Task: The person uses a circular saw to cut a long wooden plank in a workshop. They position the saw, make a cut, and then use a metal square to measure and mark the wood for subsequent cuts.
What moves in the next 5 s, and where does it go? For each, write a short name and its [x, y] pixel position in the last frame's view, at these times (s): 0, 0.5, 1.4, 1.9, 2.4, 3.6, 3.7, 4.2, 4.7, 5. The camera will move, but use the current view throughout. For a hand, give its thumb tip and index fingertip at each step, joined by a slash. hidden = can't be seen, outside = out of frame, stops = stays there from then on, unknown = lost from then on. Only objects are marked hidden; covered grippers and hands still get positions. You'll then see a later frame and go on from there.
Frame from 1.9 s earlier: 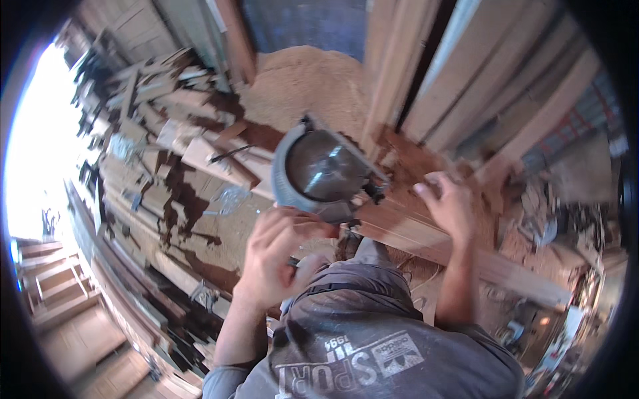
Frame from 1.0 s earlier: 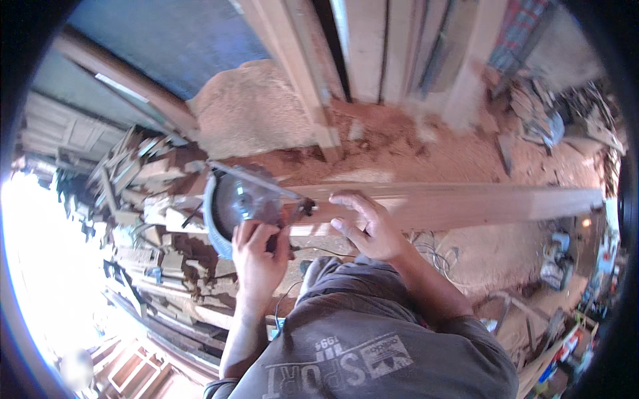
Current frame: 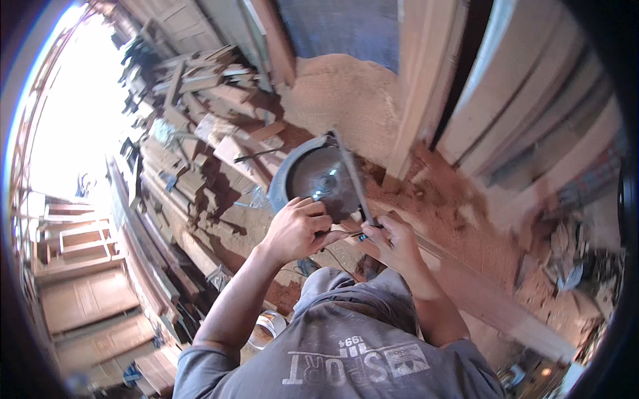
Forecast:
circular saw with grey guard and red handle: [319, 185] [331, 183] [347, 170] [337, 182] [319, 188] [339, 194] [340, 195] [335, 195] hidden hidden
left hand: [343, 238]/[322, 232] [340, 239]/[331, 226] [340, 236]/[337, 218] [293, 241]/[280, 230] [340, 258]/[342, 237] [338, 234]/[350, 212] [335, 235]/[346, 213] [332, 241]/[342, 221] [405, 316]/[415, 305] [432, 370]/[443, 372]
right hand: [366, 231]/[368, 225] [381, 229]/[380, 230] [403, 190]/[415, 184] [394, 188]/[411, 181] [424, 239]/[441, 228] [325, 340]/[319, 342] [322, 340]/[316, 339] [346, 350]/[343, 345] [370, 344]/[363, 341] [379, 349]/[372, 347]

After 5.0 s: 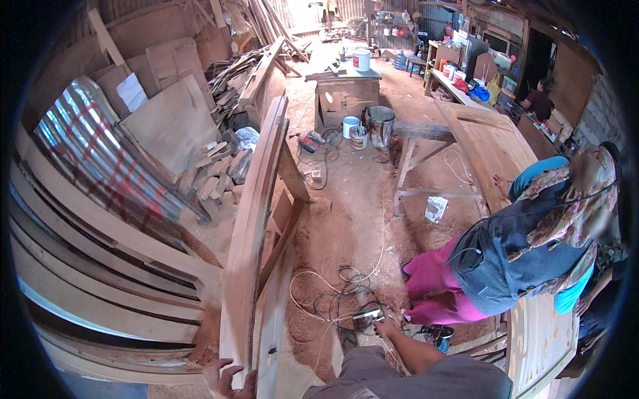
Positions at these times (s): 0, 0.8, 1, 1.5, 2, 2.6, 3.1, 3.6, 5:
left hand: [252, 371]/[239, 368] [295, 361]/[281, 351] [291, 372]/[277, 365] outside outside outside outside outside outside
right hand: [370, 323]/[375, 327] [377, 333]/[380, 337] [374, 328]/[379, 334] [353, 312]/[357, 314] [345, 336]/[348, 333] [302, 319]/[306, 317] [234, 336]/[222, 323] [235, 326]/[227, 316] outside

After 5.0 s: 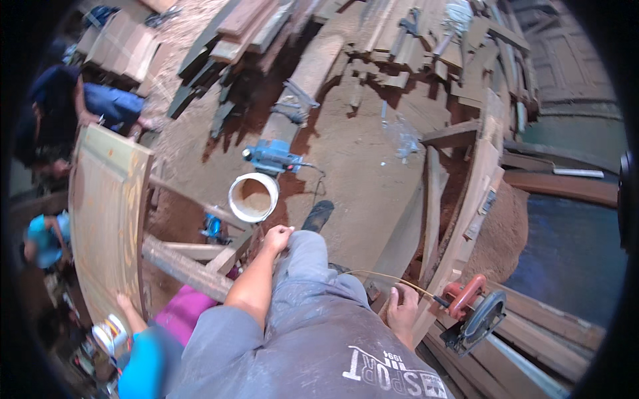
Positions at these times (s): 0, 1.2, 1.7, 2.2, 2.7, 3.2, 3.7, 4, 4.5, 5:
blue electric planer: [273, 158] [273, 158] [273, 158] [269, 160] [287, 122] stops
white plastic bucket with sawdust: [254, 197] [254, 197] [254, 197] [254, 197] [254, 197] [262, 202] [277, 149] [278, 166] [262, 159] hidden
left hand: [292, 228]/[289, 233] [302, 188]/[296, 194] [306, 169]/[302, 177] [283, 166]/[277, 183] [307, 122]/[299, 135] [281, 216]/[287, 217] [297, 162]/[288, 173] [287, 182]/[278, 190] [303, 164]/[301, 183] [367, 203]/[360, 201]
right hand: [394, 291]/[398, 286] [395, 261]/[399, 258] [395, 162]/[399, 164] [410, 152]/[416, 156] [408, 140]/[413, 142] [398, 122]/[402, 127] [397, 116]/[402, 118] [393, 115]/[398, 120] [412, 193]/[412, 197] [319, 279]/[316, 279]

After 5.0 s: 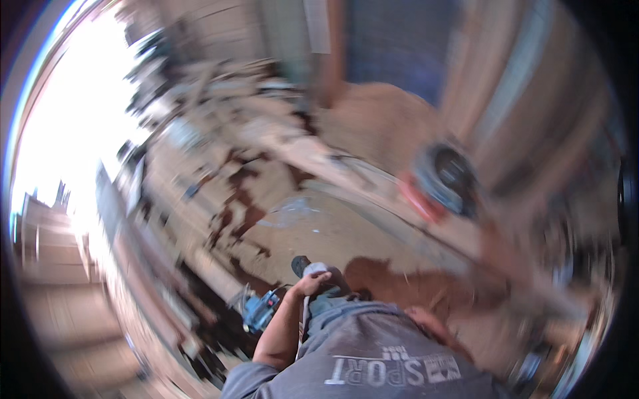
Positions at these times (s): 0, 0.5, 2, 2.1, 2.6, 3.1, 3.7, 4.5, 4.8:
left hand: [329, 274]/[330, 275] [402, 287]/[401, 283] [523, 344]/[517, 340] [527, 347]/[521, 343] [555, 345]/[551, 342] [561, 346]/[558, 342] [554, 341]/[548, 336] [539, 337]/[533, 334] [535, 339]/[530, 335]
right hand: [403, 312]/[404, 313] [405, 319]/[394, 318] [459, 360]/[445, 361] [468, 362]/[454, 363] [512, 368]/[500, 372] [531, 374]/[519, 380] [530, 378]/[526, 381] [556, 347]/[553, 349] [545, 364]/[546, 360]

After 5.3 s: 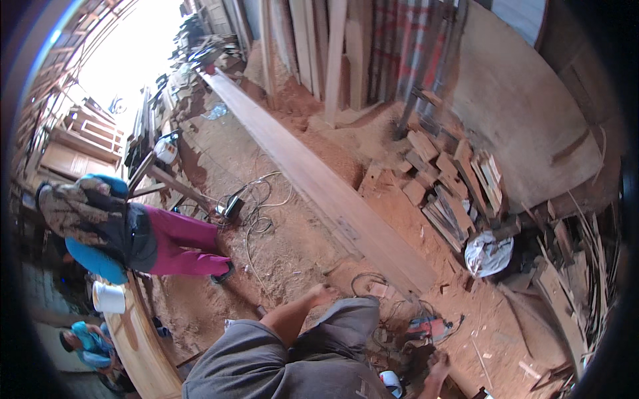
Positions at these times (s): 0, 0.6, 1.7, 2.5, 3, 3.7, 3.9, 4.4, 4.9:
left hand: [334, 300]/[333, 291] [275, 277]/[275, 282] [193, 188]/[198, 191] [173, 112]/[176, 116] [182, 95]/[183, 99] [204, 62]/[203, 60] stops
right hand: [444, 351]/[441, 349] [407, 205]/[406, 202] [192, 103]/[194, 103] [175, 95]/[179, 96] [178, 82]/[181, 82] [218, 61]/[218, 64] [225, 78]/[225, 81] [232, 97]/[234, 98] [229, 96]/[231, 96]

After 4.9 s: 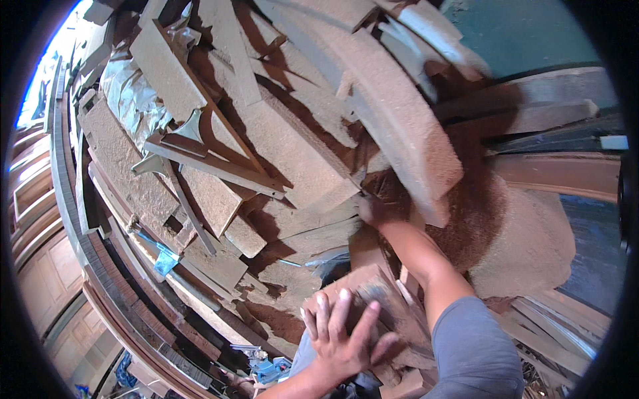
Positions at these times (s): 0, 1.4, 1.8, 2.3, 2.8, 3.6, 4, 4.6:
left hand: [392, 334]/[373, 305] outside outside outside outside stops
right hand: [356, 203]/[355, 193] outside outside outside outside outside outside outside

